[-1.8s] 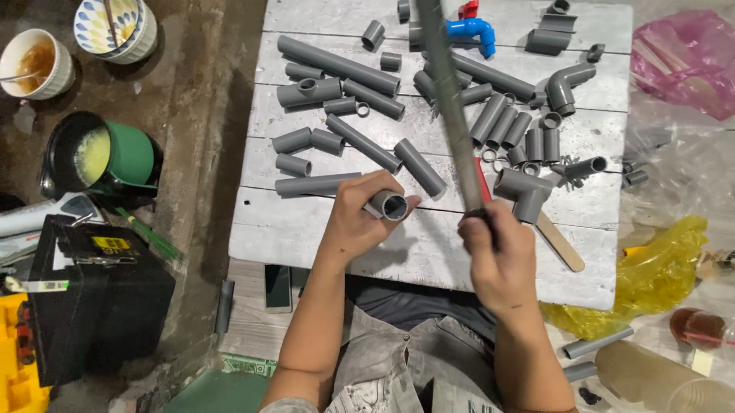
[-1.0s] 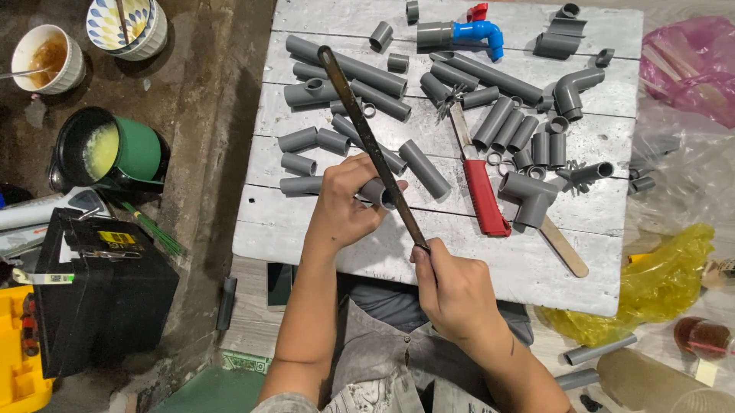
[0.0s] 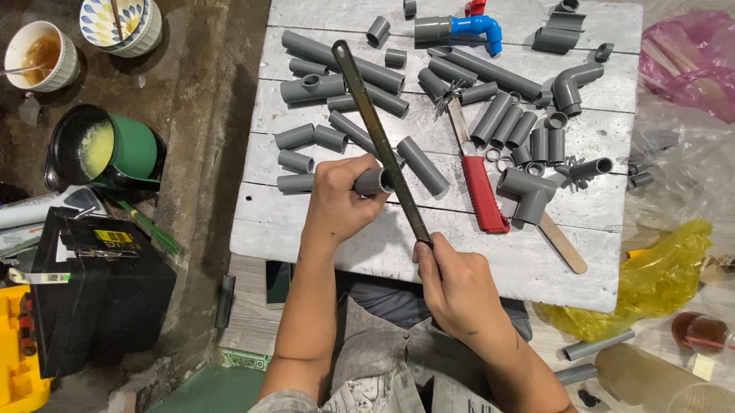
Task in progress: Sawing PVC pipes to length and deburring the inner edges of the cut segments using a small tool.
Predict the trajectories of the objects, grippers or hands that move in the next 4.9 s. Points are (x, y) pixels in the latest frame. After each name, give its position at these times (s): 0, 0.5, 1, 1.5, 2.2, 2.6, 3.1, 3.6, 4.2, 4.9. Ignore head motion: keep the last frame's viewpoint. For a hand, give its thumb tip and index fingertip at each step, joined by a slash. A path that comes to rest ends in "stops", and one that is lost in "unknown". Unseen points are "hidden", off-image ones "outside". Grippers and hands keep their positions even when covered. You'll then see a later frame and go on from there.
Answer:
short gray PVC pipe: (371, 182) (373, 169) (375, 165) (374, 129) (386, 115) (389, 106) (405, 127) (424, 148) (412, 153) (384, 139)
long metal saw with black handle: (387, 155) (390, 145) (392, 137) (403, 126) (416, 105) (419, 102) (429, 100) (441, 97) (432, 111) (405, 137)
left hand: (378, 189)/(364, 194) (370, 154)/(367, 182) (374, 146)/(370, 178) (376, 140)/(377, 130) (391, 120)/(380, 118) (386, 106)/(378, 115) (409, 131)/(405, 131) (418, 138)/(413, 152) (417, 152)/(405, 152) (382, 139)/(376, 146)
right hand: (423, 252)/(420, 261) (418, 236)/(413, 256) (418, 224)/(411, 245) (415, 210)/(413, 225) (431, 201)/(428, 223) (427, 198)/(425, 214) (436, 198)/(436, 212) (445, 187)/(439, 208) (443, 196)/(436, 219) (432, 217)/(423, 241)

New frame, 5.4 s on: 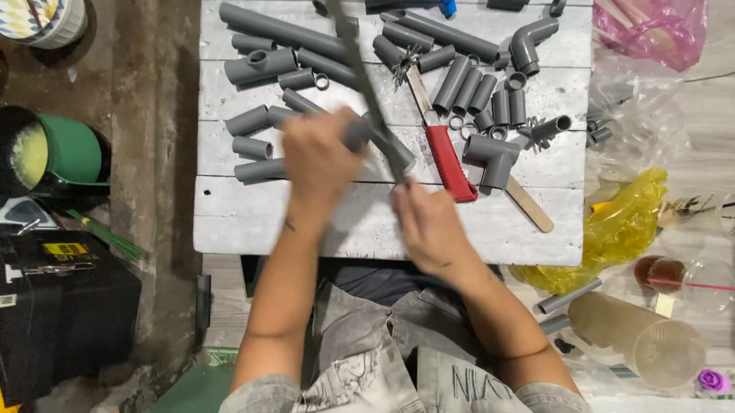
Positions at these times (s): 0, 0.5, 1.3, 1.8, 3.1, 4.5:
short gray PVC pipe: (356, 133) (390, 162) (354, 154) (373, 169) (384, 183) (390, 186)
long metal saw with black handle: (370, 101) (389, 96) (353, 122) (383, 170) (379, 131) (376, 117)
left hand: (353, 133)/(354, 131) (381, 160)/(383, 164) (350, 146)/(348, 161) (384, 175)/(376, 165) (386, 181)/(384, 178) (400, 178)/(386, 190)
right hand: (394, 194)/(395, 209) (407, 180)/(402, 199) (393, 211)/(394, 229) (414, 242)/(423, 250) (405, 222)/(404, 230) (401, 209)/(400, 220)

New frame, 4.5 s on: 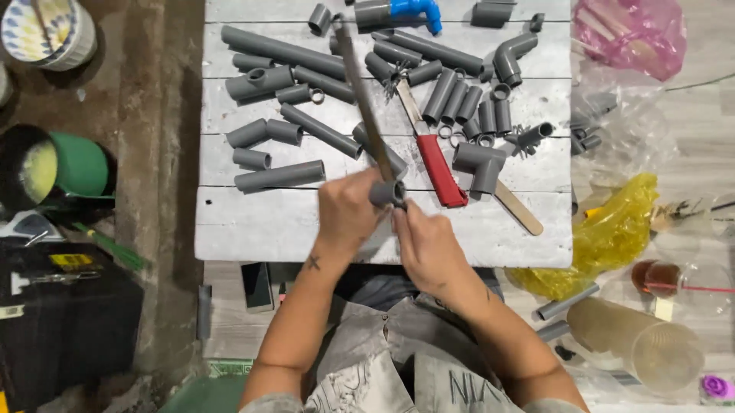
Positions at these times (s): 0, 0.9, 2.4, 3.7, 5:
short gray PVC pipe: (385, 193) (360, 181) (362, 175) (354, 167) (368, 186)
long metal saw with black handle: (371, 128) (363, 177) (360, 167) (380, 121) (398, 145)
left hand: (395, 185)/(381, 196) (374, 169)/(365, 190) (373, 178)/(362, 167) (359, 185)/(351, 160) (367, 213)/(367, 176)
right hand: (396, 214)/(395, 225) (394, 247)/(400, 246) (387, 224)/(398, 233) (376, 189)/(382, 153) (361, 194)/(371, 169)

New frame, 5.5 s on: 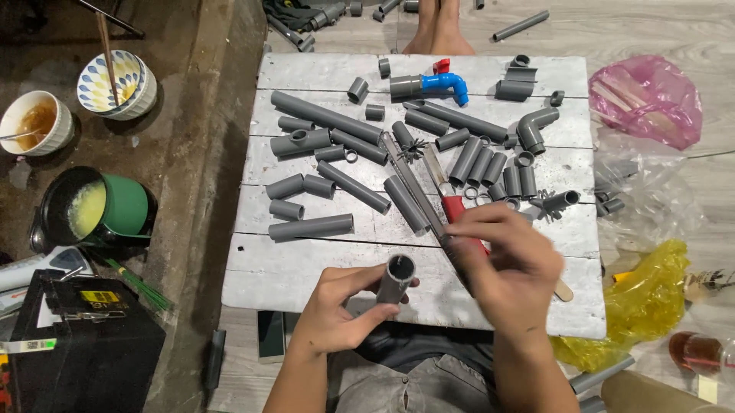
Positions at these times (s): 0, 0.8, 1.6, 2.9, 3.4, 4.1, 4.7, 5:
short gray PVC pipe: (394, 282) (378, 250) (385, 257) (395, 259) (394, 265) (387, 288) (392, 285) (392, 291)
red-handled knife: (452, 206) (452, 206) (461, 201) (424, 290) (426, 292) (463, 295) (454, 228) (457, 230)
gray right-angle PVC joint: (510, 226) (512, 224) (509, 207) stops
left hand: (401, 308)/(400, 267) (376, 275)/(378, 239) (387, 273)/(403, 244) (382, 272)/(404, 256) (380, 271)/(408, 264) (381, 274)/(395, 305) (387, 286)/(404, 288) (392, 272)/(407, 302)
right hand: (453, 232)/(451, 231) (520, 244)/(523, 228) (470, 240)/(476, 197) (440, 300)/(432, 277) (441, 300)/(436, 281) (468, 298)/(469, 280) (466, 248)/(468, 225) (425, 289)/(414, 288)

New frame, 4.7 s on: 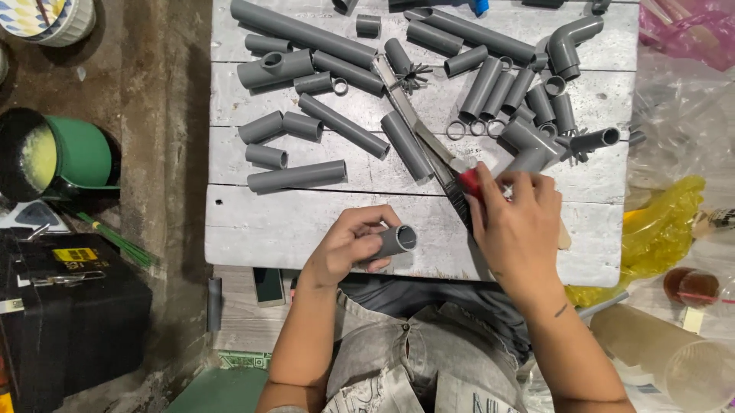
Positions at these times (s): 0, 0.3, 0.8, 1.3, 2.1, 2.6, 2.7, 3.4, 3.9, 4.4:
short gray PVC pipe: (390, 242) (391, 250) (382, 237) (379, 227) (393, 204) (391, 208) (388, 210) (390, 207) (397, 205) (396, 205)
red-handled knife: (462, 172) (468, 176) (468, 176) (468, 176) (466, 176) (514, 213) (509, 213) (491, 223) (486, 238) (434, 246)
left hand: (384, 244)/(404, 244) (390, 228)/(408, 260) (383, 213)/(391, 254) (377, 204)/(392, 238) (395, 209)/(407, 185) (405, 210)/(407, 183) (397, 208)/(407, 184) (390, 203)/(408, 180) (406, 208)/(414, 179) (403, 209)/(408, 185)
right hand: (474, 194)/(479, 168) (429, 248)/(416, 245) (466, 216)/(459, 213) (488, 186)/(479, 193) (478, 196)/(483, 168) (527, 235)/(515, 192) (521, 234)/(510, 192) (493, 235)/(487, 197) (476, 244)/(479, 217) (431, 261)/(437, 239)

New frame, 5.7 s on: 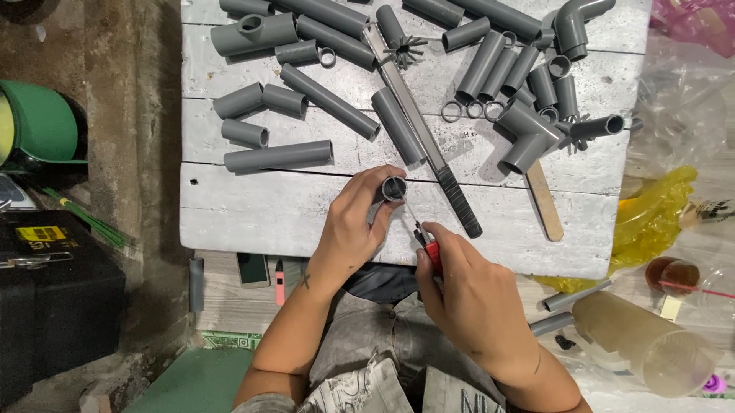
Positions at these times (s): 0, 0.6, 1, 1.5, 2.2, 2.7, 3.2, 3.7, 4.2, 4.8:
right hand: (423, 258)/(426, 229) (419, 258)/(424, 227) (416, 257)/(421, 228) (412, 257)/(421, 226) (420, 258)/(431, 271) stops

